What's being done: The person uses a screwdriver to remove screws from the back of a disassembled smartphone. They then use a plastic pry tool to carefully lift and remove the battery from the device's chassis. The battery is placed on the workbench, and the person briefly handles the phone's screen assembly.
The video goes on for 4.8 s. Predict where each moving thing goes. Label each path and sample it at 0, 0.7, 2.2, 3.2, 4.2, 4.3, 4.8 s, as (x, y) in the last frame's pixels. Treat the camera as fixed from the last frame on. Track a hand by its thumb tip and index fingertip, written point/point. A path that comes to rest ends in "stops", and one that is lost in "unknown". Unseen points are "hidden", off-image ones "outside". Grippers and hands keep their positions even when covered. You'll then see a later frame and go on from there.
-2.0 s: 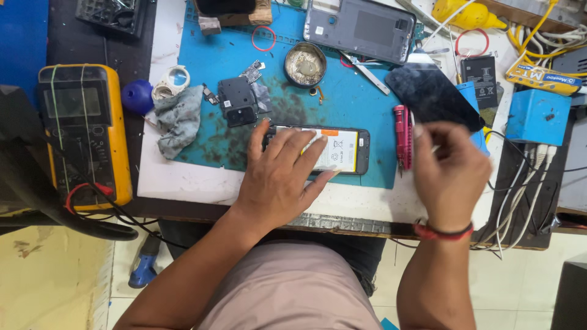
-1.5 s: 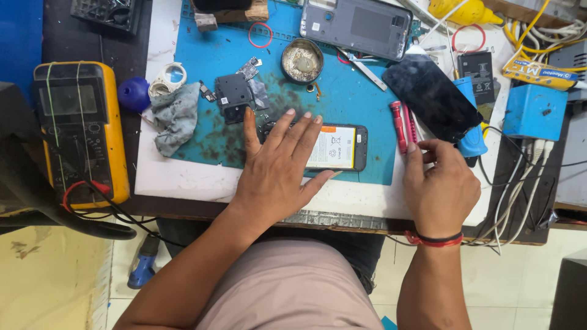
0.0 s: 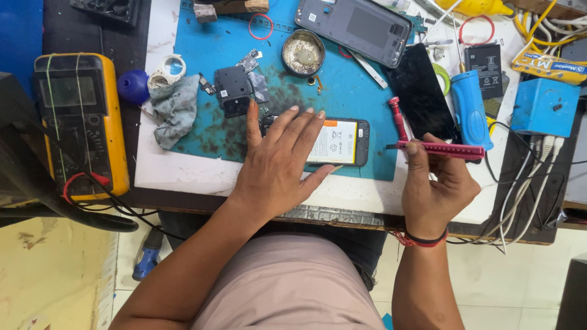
opened smartphone chassis: (316, 141) (316, 141) (329, 143) (319, 143) (319, 143) (319, 143) (307, 140)
white battery with yellow edges: (334, 141) (334, 141) (342, 144) (327, 143) (327, 143) (327, 143) (320, 142)
pink utility knife: (439, 149) (436, 150) (431, 180) (422, 157) (404, 160) (381, 169) (395, 140)
small black speaker cover: (362, 143) (362, 143) (374, 144) (371, 146) (370, 172) hidden hidden
left hand: (332, 169)/(320, 114) (334, 171)/(327, 114) (342, 178)/(313, 162) (363, 183)/(359, 106) (330, 181)/(326, 151) (314, 179)/(302, 137) (301, 174)/(285, 121)
right hand: (413, 143)/(425, 137) (407, 144)/(419, 141) (397, 154)/(401, 147) (406, 150)/(393, 144) (382, 160)/(395, 141) (370, 175)/(383, 149) (382, 137)/(386, 132)

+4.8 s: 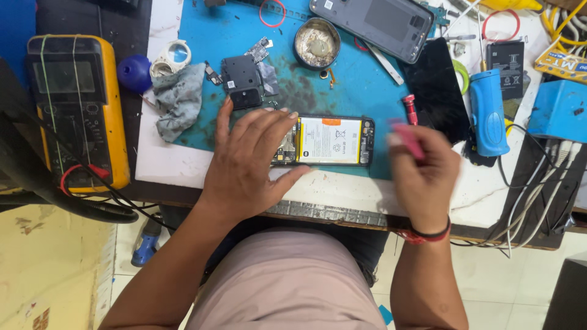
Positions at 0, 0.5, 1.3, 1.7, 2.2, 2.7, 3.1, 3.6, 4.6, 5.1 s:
opened smartphone chassis: (317, 140) (309, 140) (309, 141) (312, 144) (317, 147) (319, 148) (321, 146) (325, 145) (342, 143) (302, 156)
white battery with yellow edges: (329, 140) (325, 140) (327, 141) (325, 141) (330, 144) (331, 144) (331, 143) (333, 142) (315, 156) (306, 163)
pink utility knife: (407, 139) (370, 130) (381, 143) (345, 160) (404, 149) (387, 119) (374, 126) (393, 104) (384, 107) (384, 107)
left hand: (307, 172)/(293, 117) (304, 170)/(291, 117) (305, 169)/(292, 115) (307, 170)/(291, 120) (307, 170)/(289, 123) (312, 172)/(291, 129) (312, 172)/(290, 128) (308, 178)/(288, 106) (351, 175)/(327, 86) (230, 114)/(324, 100)
right hand: (394, 136)/(398, 131) (367, 135)/(369, 131) (374, 146)/(379, 130) (350, 162)/(354, 139) (382, 144)/(393, 131) (388, 118)/(398, 99) (372, 123)/(381, 107) (389, 112)/(401, 101) (411, 115)/(422, 103) (467, 45)/(467, 30)

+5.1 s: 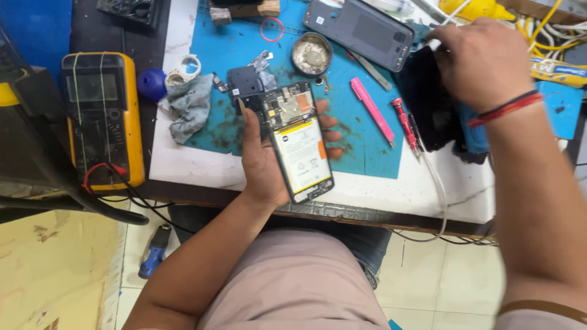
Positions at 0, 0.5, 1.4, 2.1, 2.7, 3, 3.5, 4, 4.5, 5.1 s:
opened smartphone chassis: (298, 142) (294, 140) (289, 134) (274, 139) (290, 139) (305, 123) (297, 117) (300, 120) (303, 121) (309, 114)
white battery with yellow edges: (304, 156) (300, 153) (298, 148) (288, 153) (298, 152) (310, 136) (301, 131) (303, 134) (303, 134) (308, 128)
thin metal pry tool: hidden hidden (392, 207) (383, 220) (398, 211) (404, 205) (397, 214) (407, 199) (404, 203) (444, 213)
left hand: (237, 112)/(319, 101) (222, 112)/(319, 101) (221, 122)/(309, 101) (207, 128)/(291, 99) (228, 111)/(304, 92) (254, 107)/(292, 91) (340, 152)/(306, 114) (331, 162)/(306, 113) (328, 168)/(311, 109) (335, 163)/(299, 104)
right hand: (445, 53)/(444, 40) (530, 119)/(535, 108) (347, 183)/(353, 174) (338, 183)/(344, 175) (356, 188)/(360, 179) (362, 175)/(367, 169) (358, 181)/(358, 174) (355, 180)/(354, 172) (350, 184)/(349, 176) (408, 191)/(403, 171)

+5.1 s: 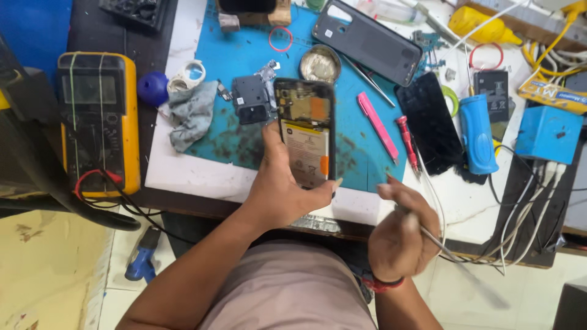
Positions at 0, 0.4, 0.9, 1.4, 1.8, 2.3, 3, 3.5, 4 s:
opened smartphone chassis: (306, 138) (323, 147) (326, 145) (328, 147) (329, 146) (330, 150) (334, 149) (333, 157) (336, 150)
white battery with yellow edges: (305, 151) (315, 159) (319, 158) (320, 159) (321, 159) (322, 162) (326, 163) (324, 168) (329, 163)
thin metal pry tool: (440, 244) (335, 196) (342, 192) (334, 200) (344, 203) (343, 208) (354, 225) (341, 220) (340, 226)
left hand: (332, 188)/(297, 127) (326, 199)/(296, 131) (323, 193)/(300, 128) (321, 191)/(304, 134) (319, 193)/(304, 133) (318, 200)/(307, 137) (318, 203)/(308, 136) (318, 204)/(310, 143) (321, 197)/(310, 137)
right hand: (404, 220)/(400, 199) (335, 187)/(330, 167) (339, 186)/(336, 175) (346, 186)/(326, 177) (345, 183)/(334, 177) (342, 191)/(328, 185) (342, 190)/(332, 181) (346, 198)/(344, 200) (334, 191)/(328, 177)

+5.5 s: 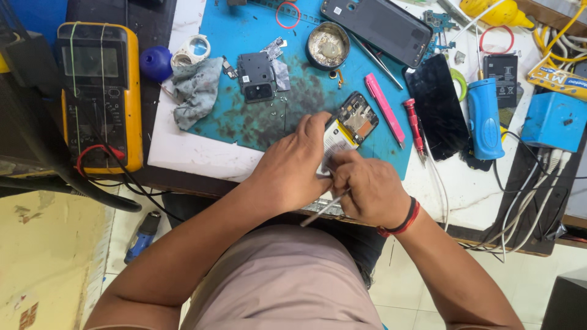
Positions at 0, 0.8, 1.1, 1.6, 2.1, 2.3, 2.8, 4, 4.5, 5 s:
opened smartphone chassis: (339, 138) (363, 127) (350, 122) (355, 142) (359, 136) (355, 137) (347, 137) (333, 148) stops
white battery with yellow edges: (334, 145) (348, 141) (337, 138) (339, 148) (341, 138) (338, 139) (332, 138) (323, 147) stops
thin metal pry tool: (339, 198) (380, 164) (391, 155) (414, 132) (429, 164) (425, 161) (413, 159) (421, 196) (427, 188) (388, 210)
left hand: (330, 177)/(325, 117) (344, 172)/(332, 102) (342, 172)/(322, 97) (340, 184)/(339, 103) (316, 144)/(332, 137) (331, 157)/(344, 157) (338, 172)/(346, 155) (333, 177)/(341, 167) (339, 180)/(343, 168) (329, 178)/(339, 169)
right hand: (341, 188)/(341, 180) (346, 173)/(372, 146) (359, 158)/(366, 143) (386, 154)/(378, 141) (389, 164)/(389, 157) (384, 163)/(384, 158) (379, 164)/(376, 153) (393, 182)/(382, 176) (381, 172)/(379, 171) (351, 187)/(354, 177)

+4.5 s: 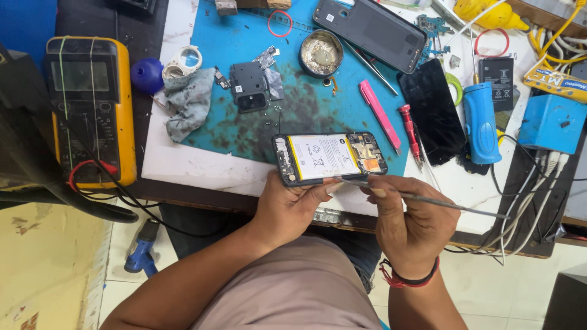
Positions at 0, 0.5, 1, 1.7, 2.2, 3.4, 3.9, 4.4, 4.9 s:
opened smartphone chassis: (330, 158) (328, 157) (330, 158) (337, 171) (354, 177) (422, 182) (382, 175) (345, 161) (341, 155)
white battery with yellow edges: (323, 156) (320, 155) (332, 136) (318, 129) (324, 139) (268, 152) (255, 121) stops
thin metal pry tool: (424, 199) (384, 221) (401, 208) (418, 214) hidden hidden hidden hidden hidden
left hand: (335, 189)/(340, 176) (326, 186)/(336, 177) (333, 185)/(341, 177) (335, 200)/(350, 196) (358, 256)/(367, 248) (273, 143)/(274, 142) (295, 137)/(272, 96) (330, 167)/(337, 142) (327, 158)/(328, 134)
right hand: (378, 182)/(376, 181) (347, 197)/(350, 187) (369, 170)/(373, 162) (418, 206)/(397, 210) (380, 181)/(371, 182) (463, 178)/(444, 164) (413, 174)/(399, 156) (378, 158)/(393, 134) (354, 154)/(361, 147)

